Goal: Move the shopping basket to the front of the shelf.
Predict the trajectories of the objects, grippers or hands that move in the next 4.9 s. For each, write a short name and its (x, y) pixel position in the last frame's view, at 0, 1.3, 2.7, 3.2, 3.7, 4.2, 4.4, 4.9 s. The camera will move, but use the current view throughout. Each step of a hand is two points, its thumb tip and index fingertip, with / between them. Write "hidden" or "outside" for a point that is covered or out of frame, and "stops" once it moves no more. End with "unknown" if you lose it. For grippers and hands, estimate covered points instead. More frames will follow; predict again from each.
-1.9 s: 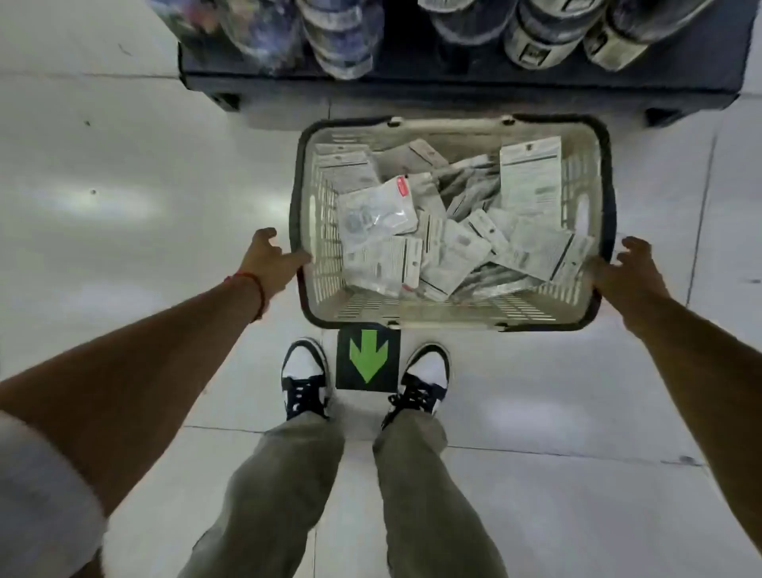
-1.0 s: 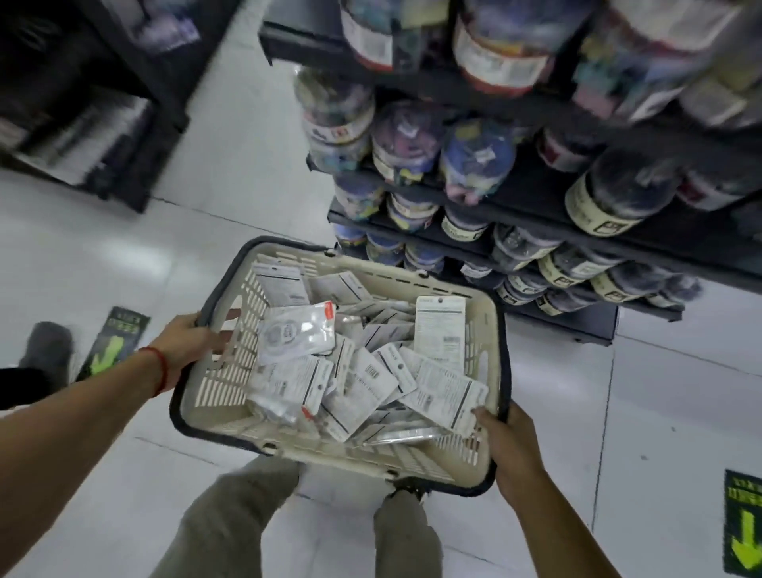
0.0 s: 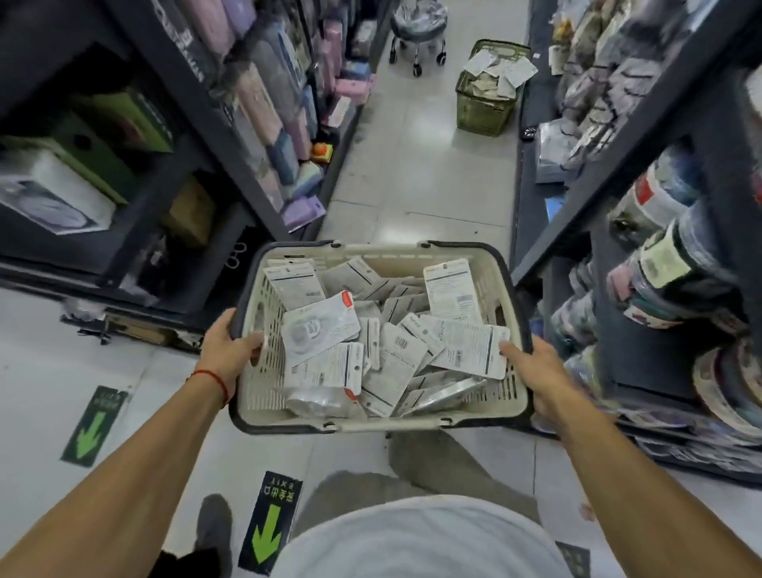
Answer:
beige shopping basket: (381, 337) outside outside outside outside outside outside (498, 9)
left hand: (261, 336)/(259, 321) outside outside outside outside outside outside outside
right hand: (501, 341)/(498, 335) outside outside outside outside outside (488, 29)/(491, 29) (495, 37)/(499, 42)

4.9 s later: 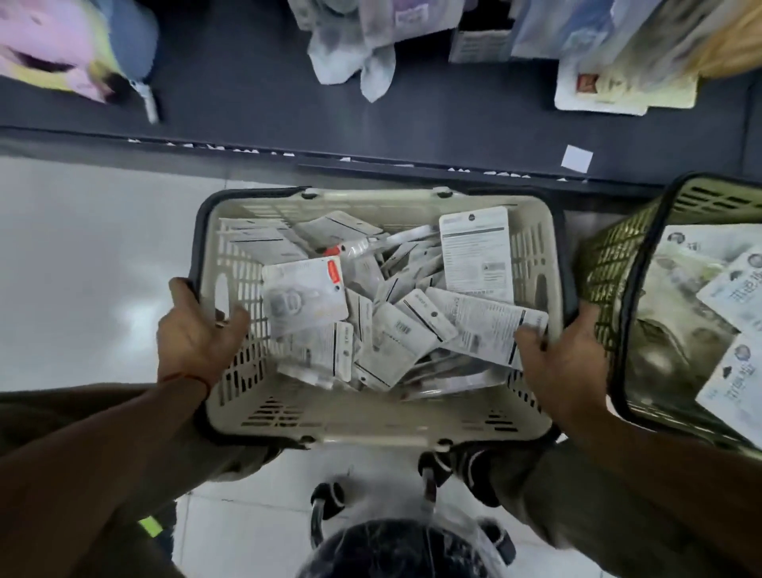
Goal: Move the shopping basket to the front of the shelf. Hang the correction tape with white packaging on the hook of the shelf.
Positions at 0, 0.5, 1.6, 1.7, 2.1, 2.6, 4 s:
white correction tape pack: hidden hidden (481, 259) (485, 254) (486, 253) (349, 236) (267, 283)
white correction tape pack: hidden hidden (397, 219) (376, 217) (376, 222) (299, 187) (221, 253)
left hand: (238, 302)/(203, 301) (246, 276)/(190, 244) (409, 241)/(403, 218) (389, 234)/(384, 204) (384, 235)/(378, 198) (339, 242)/(318, 191) (292, 313)/(333, 265)
right hand: (530, 323)/(568, 309) (506, 286)/(523, 256) (475, 258)/(505, 239) (459, 279)/(501, 243) (504, 252)/(502, 231) (427, 288)/(444, 272) (364, 290)/(427, 194)

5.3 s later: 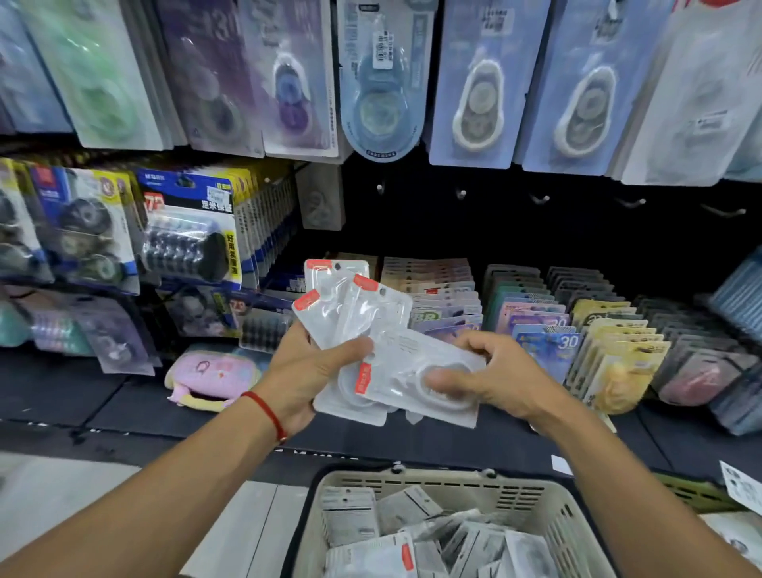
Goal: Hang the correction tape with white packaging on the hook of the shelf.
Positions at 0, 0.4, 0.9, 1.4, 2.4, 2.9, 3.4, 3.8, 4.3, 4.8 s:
white correction tape pack: (419, 377) (396, 257) (367, 239) (349, 178) (349, 178) (349, 178) hidden hidden hidden hidden
white correction tape pack: (367, 340) (308, 313) (296, 304) (332, 301) (380, 244) (378, 247) (364, 201) (364, 201) (364, 201) hidden
white correction tape pack: (333, 324) (255, 301) (234, 288) (280, 279) (275, 286) (272, 277) (289, 280) (327, 275) (382, 242) (384, 228)
white correction tape pack: (333, 280) (242, 262) (227, 249) (281, 244) (241, 260) (236, 255) (256, 261) (290, 260) (295, 275) (315, 259)
left hand: (372, 345)/(355, 310) (308, 298)/(261, 272) (296, 288)/(244, 260) (337, 294)/(308, 261) (300, 282)/(268, 263) (294, 279)/(263, 259) (307, 274)/(283, 258) (333, 266)/(313, 258) (303, 280)/(289, 266) (324, 291)/(307, 274)
right hand: (427, 375)/(447, 363) (426, 268)/(422, 275) (398, 245)/(402, 255) (386, 240)/(378, 261) (377, 265)/(399, 227) (381, 260)/(394, 236) (385, 233)/(401, 234) (342, 298)/(351, 285) (394, 254)/(396, 245) (394, 248)/(402, 242)

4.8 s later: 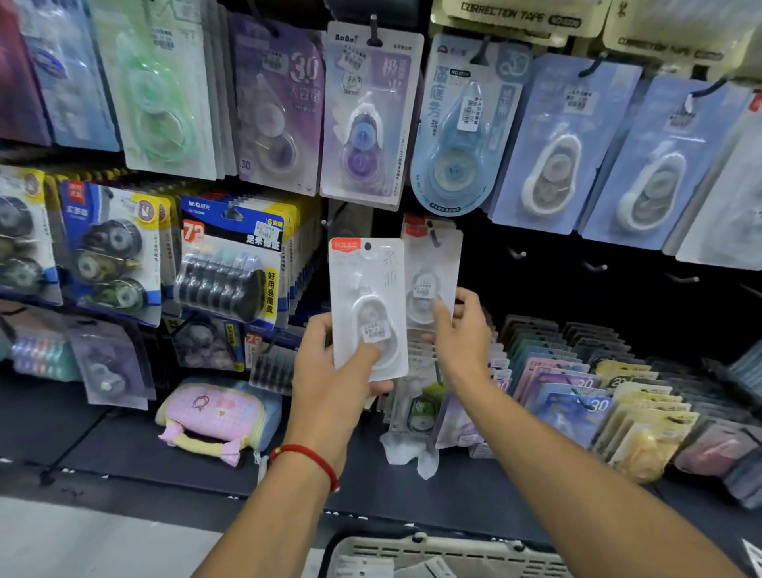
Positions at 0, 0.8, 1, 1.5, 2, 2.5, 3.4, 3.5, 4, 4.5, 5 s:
white correction tape pack: (431, 278) (432, 230) (432, 230) (432, 230) hidden hidden hidden hidden hidden hidden hidden
white correction tape pack: (368, 309) (438, 319) (441, 305) (433, 295) (424, 286) stops
left hand: (378, 345)/(362, 326) (426, 342)/(419, 308) (428, 342)/(407, 297) (416, 337)/(410, 299) (391, 414)/(399, 406) outside outside outside outside outside outside
right hand: (437, 299)/(444, 292) (446, 343)/(446, 332) (454, 324)/(451, 318) (443, 307)/(443, 302) (433, 307)/(446, 306) outside outside outside outside outside outside

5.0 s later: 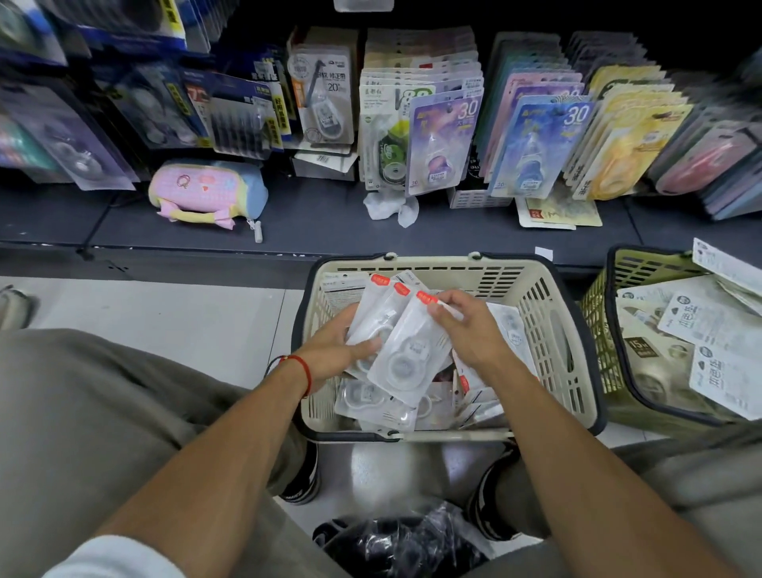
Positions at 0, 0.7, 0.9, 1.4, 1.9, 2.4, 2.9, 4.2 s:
white correction tape pack: hidden (367, 346) (367, 348) (423, 270) (434, 24) outside outside outside
white correction tape pack: (412, 348) (336, 308) (337, 305) (376, 255) (370, 19) outside outside (332, 11)
white correction tape pack: (387, 319) (318, 284) (319, 282) (357, 235) outside outside outside outside
white correction tape pack: (369, 305) (297, 277) (302, 273) (333, 231) outside outside outside outside
left hand: (387, 342)/(380, 306) (343, 314)/(310, 282) (346, 314)/(313, 280) (388, 277)/(355, 242) (395, 52)/(367, 8) outside outside (344, 1)/outside
right hand: (429, 304)/(428, 309) (397, 341)/(383, 316) (398, 343)/(382, 325) (459, 204)/(453, 224) (442, 26)/(437, 38) outside outside (349, 18)/(353, 20)

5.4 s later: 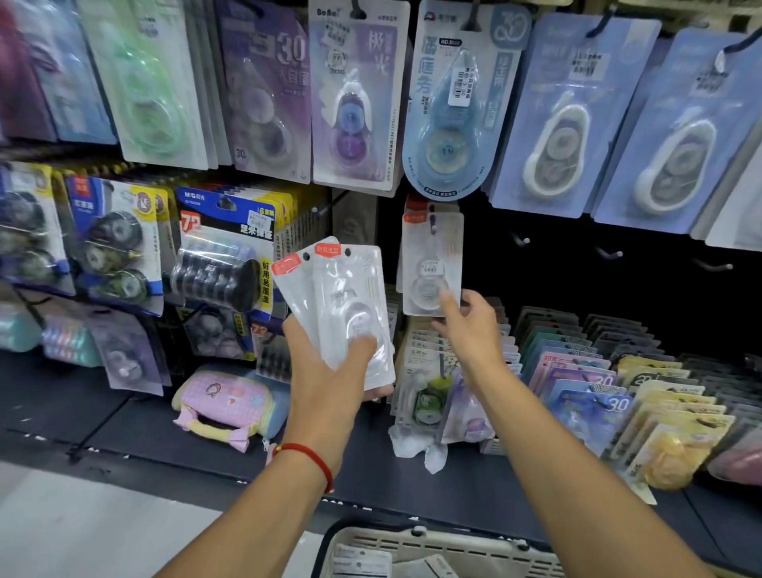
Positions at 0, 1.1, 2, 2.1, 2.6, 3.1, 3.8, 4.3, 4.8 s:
white correction tape pack: (431, 263) (431, 209) hidden hidden hidden hidden hidden hidden hidden
white correction tape pack: (354, 316) (440, 287) (436, 217) (436, 217) (436, 217) hidden hidden hidden hidden
white correction tape pack: (300, 290) (342, 310) (421, 298) (430, 296) (432, 292) (412, 246) (435, 269) stops
left hand: (371, 335)/(330, 299) (360, 332)/(333, 303) (405, 327)/(398, 283) (409, 333)/(391, 283) (404, 326)/(396, 290) (394, 345)/(388, 296) (363, 559)/(378, 532) outside outside
right hand: (442, 285)/(447, 288) (440, 296)/(442, 278) (415, 326)/(407, 308) (424, 323)/(419, 307) (435, 315)/(462, 287) (409, 309)/(406, 270) (517, 557)/(507, 544) outside outside

